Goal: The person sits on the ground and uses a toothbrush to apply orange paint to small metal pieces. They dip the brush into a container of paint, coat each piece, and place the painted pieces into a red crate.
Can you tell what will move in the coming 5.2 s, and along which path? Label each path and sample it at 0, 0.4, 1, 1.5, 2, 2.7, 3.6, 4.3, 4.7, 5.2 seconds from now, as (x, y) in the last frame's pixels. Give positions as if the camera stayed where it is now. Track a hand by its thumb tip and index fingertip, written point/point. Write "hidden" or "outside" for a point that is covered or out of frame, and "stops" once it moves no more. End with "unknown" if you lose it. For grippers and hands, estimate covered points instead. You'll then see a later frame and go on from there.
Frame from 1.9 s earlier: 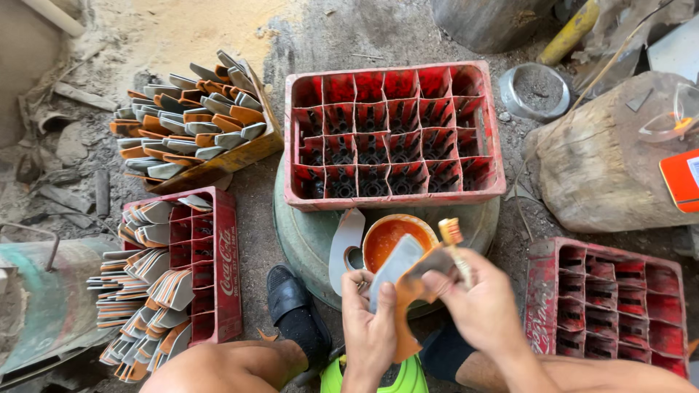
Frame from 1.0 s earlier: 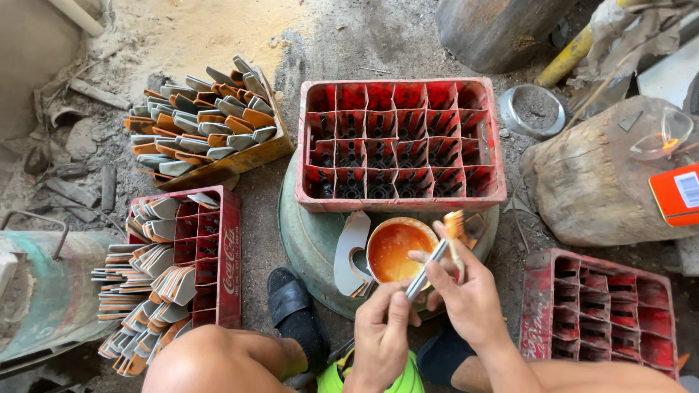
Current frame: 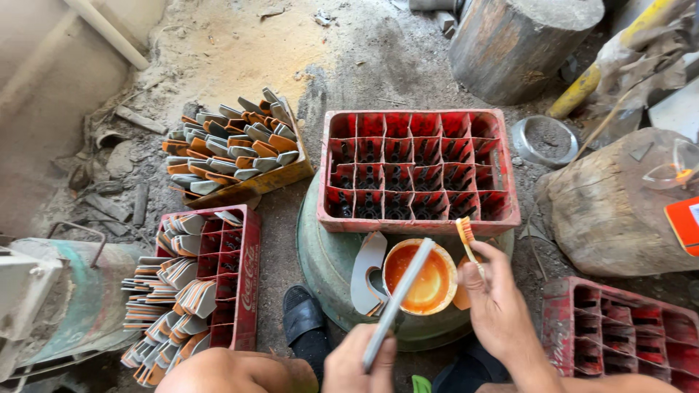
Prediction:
toothbrush: (476, 260) (452, 296) (430, 278) (445, 304) (423, 317) (434, 257) (443, 259) (463, 257) (451, 258) (447, 268)
stack of gray curved pieces: (398, 300) (308, 285) (326, 293) (318, 292) (335, 291) (384, 276) (381, 272) (377, 268) (379, 270) (382, 272)
left hand: (392, 336)/(387, 333) (306, 319)/(313, 324) (320, 326)/(328, 330) (313, 324)/(321, 334) (330, 325)/(334, 335) (348, 294)/(396, 305) (343, 306)/(390, 313) (339, 300)/(385, 312) (340, 302)/(389, 310) (345, 301)/(395, 309)
right hand: (471, 267)/(476, 246) (461, 306)/(461, 299) (443, 291)/(435, 280) (457, 313)/(451, 307) (432, 322)/(422, 311) (448, 291)/(435, 251) (456, 286)/(443, 247) (489, 291)/(470, 257) (478, 299)/(457, 264) (470, 299)/(453, 267)

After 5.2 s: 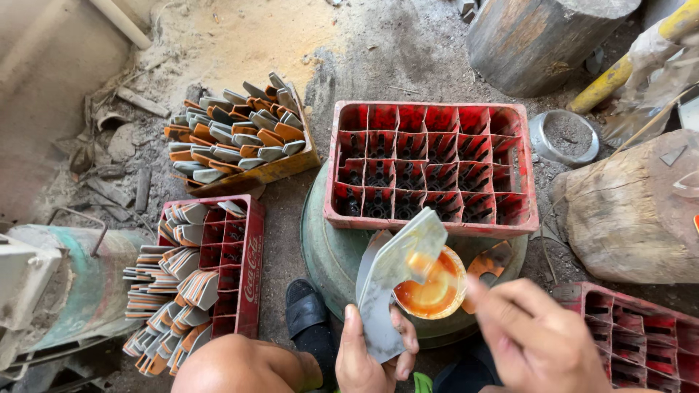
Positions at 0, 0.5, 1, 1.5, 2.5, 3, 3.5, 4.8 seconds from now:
toothbrush: (457, 281) (446, 288) (416, 327) (465, 256) (450, 300) (600, 236) (472, 239) (515, 218)
stack of gray curved pieces: (384, 278) (396, 288) (394, 280) (385, 280) (385, 282) (393, 273) (411, 255) (440, 243)
left hand: (343, 308)/(397, 319) (332, 316)/(407, 323) (326, 312)/(397, 302) (327, 323)/(399, 314) (342, 320)/(392, 329) (343, 330)/(387, 307) (392, 307)/(373, 269) (416, 304)/(402, 261)
right hand: (480, 315)/(464, 281) (482, 329)/(451, 296) (467, 347)/(434, 317) (478, 301)/(466, 267) (469, 327)/(462, 293) (606, 266)/(615, 226) (501, 277)/(474, 240) (519, 250)/(515, 212)

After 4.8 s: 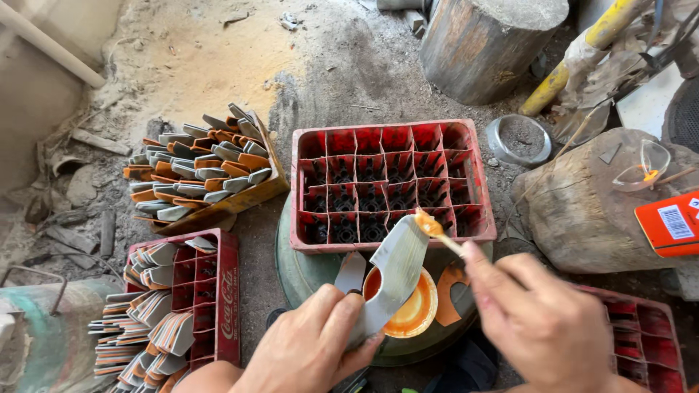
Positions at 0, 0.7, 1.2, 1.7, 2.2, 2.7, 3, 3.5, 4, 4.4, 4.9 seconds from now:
toothbrush: (459, 249) (445, 259) (418, 293) (398, 323) (409, 302) (433, 282) (464, 233) (484, 231) (404, 382) (432, 298) (429, 286)
stack of gray curved pieces: (393, 278) (384, 286) (371, 290) (371, 278) (372, 274) (370, 275) (387, 285) (392, 290) (382, 364) (387, 309) (285, 312)
left hand: (376, 343)/(358, 301) (365, 347)/(345, 305) (369, 356)/(335, 304) (368, 345)/(320, 263) (372, 346)/(318, 258) (369, 348)/(334, 293) (372, 364)/(348, 304) (376, 372)/(352, 311) outside/(357, 335) (402, 388)/(359, 306) (320, 357)/(304, 313)
right hand: (467, 279)/(457, 244) (459, 293)/(442, 261) (449, 330)/(426, 296) (437, 345)/(411, 309) (432, 339)/(411, 303) (452, 306)/(436, 275) (488, 257)/(480, 227) (478, 268)/(487, 230) (419, 380)/(426, 362) (402, 341)/(426, 343) (433, 304)/(433, 283)

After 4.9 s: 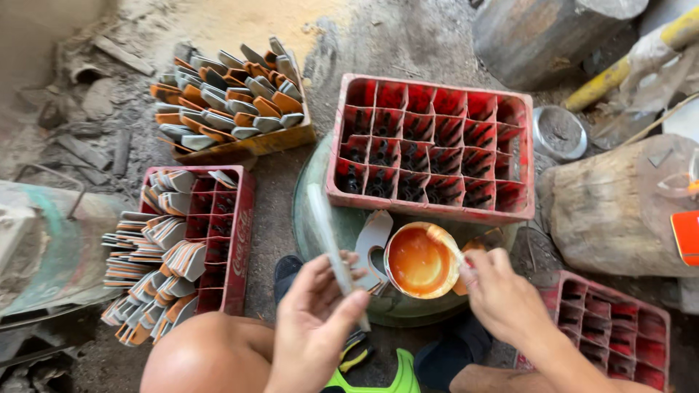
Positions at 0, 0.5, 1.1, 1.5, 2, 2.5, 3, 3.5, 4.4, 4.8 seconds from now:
toothbrush: (460, 257) (423, 293) (421, 293) (409, 301) (500, 273) (452, 262) (467, 247) (435, 286) (517, 249) (498, 243)
stack of gray curved pieces: (331, 249) (328, 251) (318, 250) (325, 255) (384, 295) (405, 291) (383, 289) (378, 290) (424, 249) (438, 242)
left hand: (362, 297)/(347, 254) (357, 295)/(341, 250) (350, 292)/(332, 248) (351, 292)/(336, 251) (382, 335)/(404, 293) (377, 341)/(425, 324) (381, 340)/(411, 333) (373, 340)/(412, 321) (376, 292)/(403, 245) (372, 282)/(409, 235)
right hand: (462, 274)/(464, 255) (436, 301)/(431, 292) (430, 310)/(427, 291) (417, 309)/(408, 305) (516, 301)/(505, 271) (469, 287)/(459, 257) (479, 293)/(480, 257) (461, 302)/(453, 271) (542, 285)/(537, 246) (523, 282)/(510, 244)

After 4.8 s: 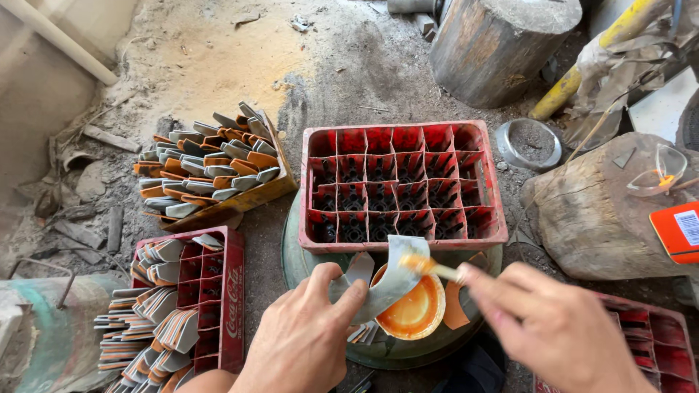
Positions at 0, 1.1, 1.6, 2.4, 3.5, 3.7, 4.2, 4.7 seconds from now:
toothbrush: (453, 274) (448, 288) (450, 280) (461, 266) (520, 228) (484, 262) (501, 220) (551, 233)
stack of gray curved pieces: (391, 284) (392, 291) (397, 294) (392, 289) (373, 277) (386, 295) (387, 292) (286, 142)
left hand: (332, 336)/(361, 283) (333, 336)/(365, 288) (331, 337)/(362, 295) (332, 337)/(361, 288) (379, 358)/(386, 304) (374, 350)/(410, 312) (348, 353)/(404, 325) (282, 155)/(258, 147)
right hand: (483, 310)/(464, 274) (474, 307)/(457, 276) (477, 314)/(459, 279) (474, 295)/(458, 259) (518, 258)/(521, 228) (497, 284)/(495, 243) (508, 248)/(510, 215) (559, 246)/(561, 221)

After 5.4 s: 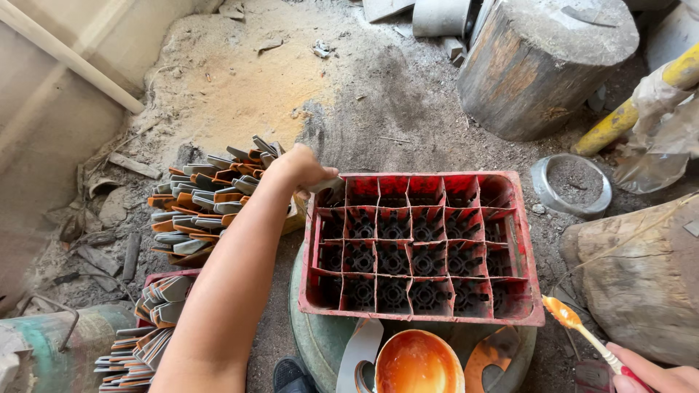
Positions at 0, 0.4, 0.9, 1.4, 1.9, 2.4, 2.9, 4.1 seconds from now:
toothbrush: (608, 356) (604, 360) (595, 357) outside outside outside (425, 387) outside
orange curved piece: (482, 354) (482, 354) (482, 354) (482, 354) (525, 390) outside outside outside
left hand: (337, 174)/(307, 185) (353, 155)/(315, 144) (299, 117)/(307, 138) (503, 347)/(481, 335) (503, 341)/(495, 329) outside outside outside
right hand: (617, 366)/(607, 341) (605, 382)/(591, 350) (606, 379)/(601, 348) outside/(673, 392) outside outside outside/(432, 390) outside

